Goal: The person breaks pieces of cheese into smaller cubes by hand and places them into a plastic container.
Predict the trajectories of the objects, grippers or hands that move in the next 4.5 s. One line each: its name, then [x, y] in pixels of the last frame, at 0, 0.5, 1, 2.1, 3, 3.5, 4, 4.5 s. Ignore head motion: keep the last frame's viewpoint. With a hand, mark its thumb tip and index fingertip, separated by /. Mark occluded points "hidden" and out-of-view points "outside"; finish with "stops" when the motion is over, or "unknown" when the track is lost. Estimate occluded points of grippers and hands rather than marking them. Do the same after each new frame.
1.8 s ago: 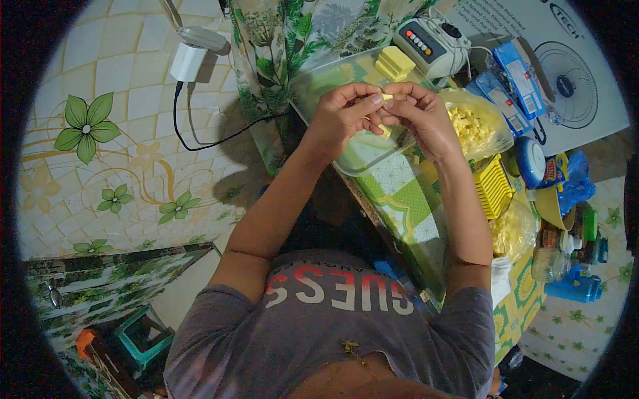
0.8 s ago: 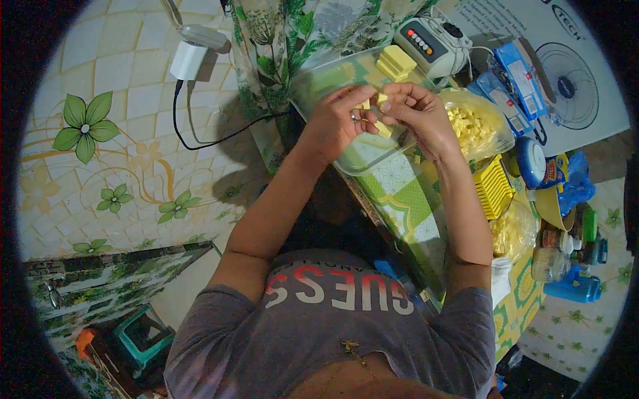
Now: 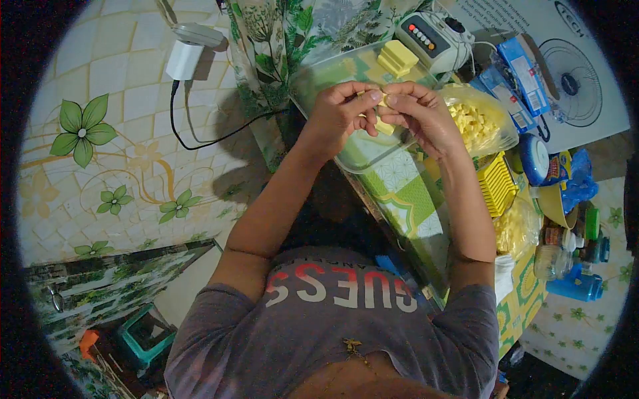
small yellow cheese piece: [383, 100] [384, 101] [368, 94] [315, 110] hidden hidden hidden hidden
clear plastic bag of cheese cubes: [475, 122] [475, 122] [475, 122] [475, 122] [488, 131] [461, 131] [474, 128] [473, 120]
left hand: [375, 93]/[381, 96] [377, 97]/[381, 98] [367, 102]/[376, 97] [313, 86]/[324, 92] [478, 124]/[476, 119] [472, 105]/[477, 103] [460, 113]/[465, 102] [455, 75]/[458, 62]
right hand: [393, 98]/[385, 91] [394, 99]/[386, 92] [392, 96]/[385, 88] [368, 112]/[370, 98] [457, 156]/[454, 144] [484, 123]/[481, 109] [447, 162]/[454, 149] [496, 140]/[496, 137]

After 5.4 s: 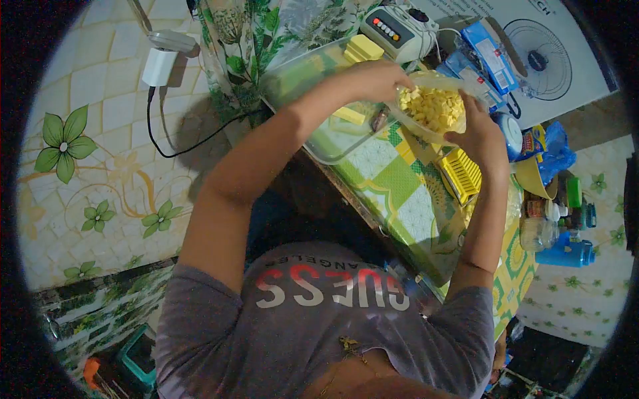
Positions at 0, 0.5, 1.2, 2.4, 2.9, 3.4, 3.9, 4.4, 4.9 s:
yellow cheese stick: [350, 116] [350, 116] [334, 94] [323, 93] [316, 95] [316, 98] [317, 102] [317, 102] [325, 114]
left hand: [397, 88]/[412, 87] [351, 65]/[355, 50] [333, 103]/[337, 101] [324, 114]/[327, 93] [319, 115]/[322, 88] [318, 118]/[318, 89] [317, 122]/[318, 90] [314, 117]/[318, 89] [317, 112]/[318, 106]
right hand: [453, 131]/[463, 98] [375, 103]/[372, 81] [333, 109]/[338, 78] [338, 111]/[333, 71] [332, 115]/[327, 72] [328, 120]/[323, 83] [330, 121]/[322, 83] [327, 112]/[320, 83] [327, 102]/[323, 88]

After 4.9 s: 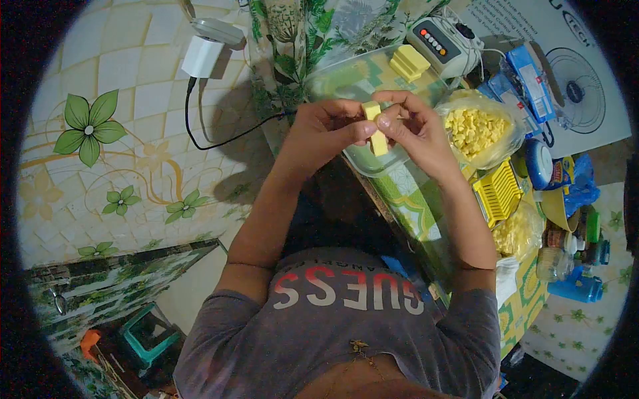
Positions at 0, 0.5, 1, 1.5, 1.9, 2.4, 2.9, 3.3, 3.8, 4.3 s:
yellow cheese stick: [375, 129] [376, 131] [378, 113] [374, 132] [376, 136] [376, 126] [373, 136] [375, 139] [376, 140] [380, 128]
left hand: [371, 128]/[370, 120] [371, 128]/[372, 121] [366, 122]/[370, 110] [367, 123]/[368, 115] [366, 120]/[371, 118] [370, 125]/[366, 103] [366, 129]/[367, 117] [368, 128]/[368, 118] [366, 126]/[368, 117] [366, 119]/[370, 109]
right hand: [381, 119]/[376, 101] [383, 118]/[373, 102] [378, 126]/[383, 96] [383, 126]/[376, 102] [387, 123]/[378, 98] [385, 124]/[379, 104] [382, 132]/[375, 108] [383, 131]/[376, 109] [381, 131]/[375, 110] [395, 111]/[386, 89]

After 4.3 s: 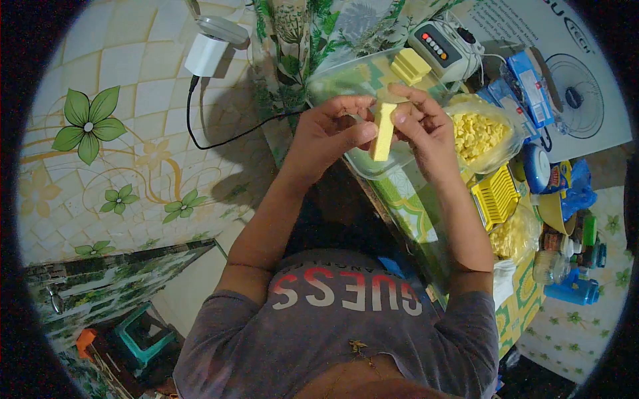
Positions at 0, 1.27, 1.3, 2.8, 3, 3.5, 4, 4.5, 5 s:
yellow cheese stick: [383, 132] [370, 116] [371, 116] [370, 120] [366, 124] [374, 133] [377, 129] [374, 140] [375, 144]
left hand: [370, 122]/[373, 113] [370, 133]/[368, 103] [369, 133]/[369, 103] [365, 140]/[367, 107] [360, 124]/[363, 111] [369, 140]/[372, 122] [371, 138]/[369, 115] [369, 136]/[368, 126] [365, 131]/[367, 130]
right hand: [398, 115]/[389, 93] [382, 131]/[387, 85] [383, 132]/[387, 85] [382, 144]/[381, 88] [379, 142]/[376, 94] [383, 134]/[373, 108] [389, 131]/[380, 110] [384, 138]/[376, 114] [383, 134]/[373, 112]

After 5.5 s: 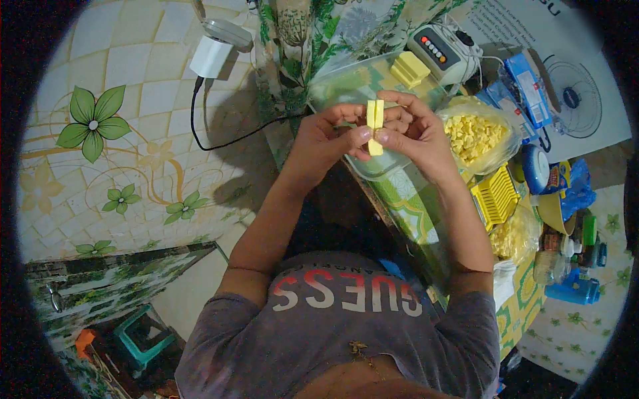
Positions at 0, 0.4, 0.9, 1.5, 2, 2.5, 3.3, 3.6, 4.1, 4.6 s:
yellow cheese stick: [375, 127] [375, 122] [383, 114] [398, 102] [397, 116] [392, 105] [390, 117] stops
thin yellow cheese strip: hidden hidden [364, 112] [371, 135] [364, 149] stops
left hand: [367, 132]/[368, 114] [361, 124]/[368, 111] [368, 133]/[367, 104] [371, 142]/[371, 123] [381, 116]/[383, 110] [351, 104]/[363, 96] [379, 115]/[385, 111] [369, 109]/[381, 109] [373, 112]/[376, 111] [375, 112]/[381, 111]
right hand: [381, 133]/[380, 94] [383, 132]/[384, 91] [389, 121]/[388, 89] [405, 107]/[398, 93] [396, 120]/[390, 101] [399, 111]/[391, 98] [396, 122]/[386, 109] stops

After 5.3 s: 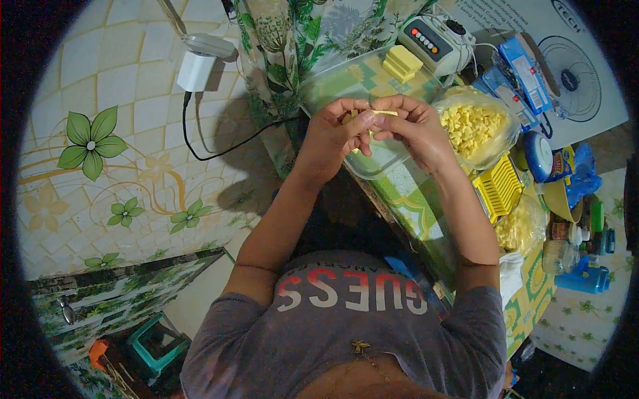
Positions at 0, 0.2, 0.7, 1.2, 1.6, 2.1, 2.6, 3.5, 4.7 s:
left hand: [369, 114]/[370, 110] [364, 115]/[368, 110] [348, 107]/[364, 105] [363, 118]/[367, 112] [339, 108]/[360, 108] [363, 117]/[366, 112] [340, 108]/[361, 107] [360, 112]/[367, 111] [474, 134]/[471, 122]
right hand: [381, 118]/[374, 107] [380, 118]/[372, 107] [381, 115]/[375, 102] [379, 120]/[375, 106] [382, 114]/[373, 103] [378, 118]/[370, 108] [380, 117]/[369, 103] [379, 117]/[371, 107] [480, 138]/[481, 111]

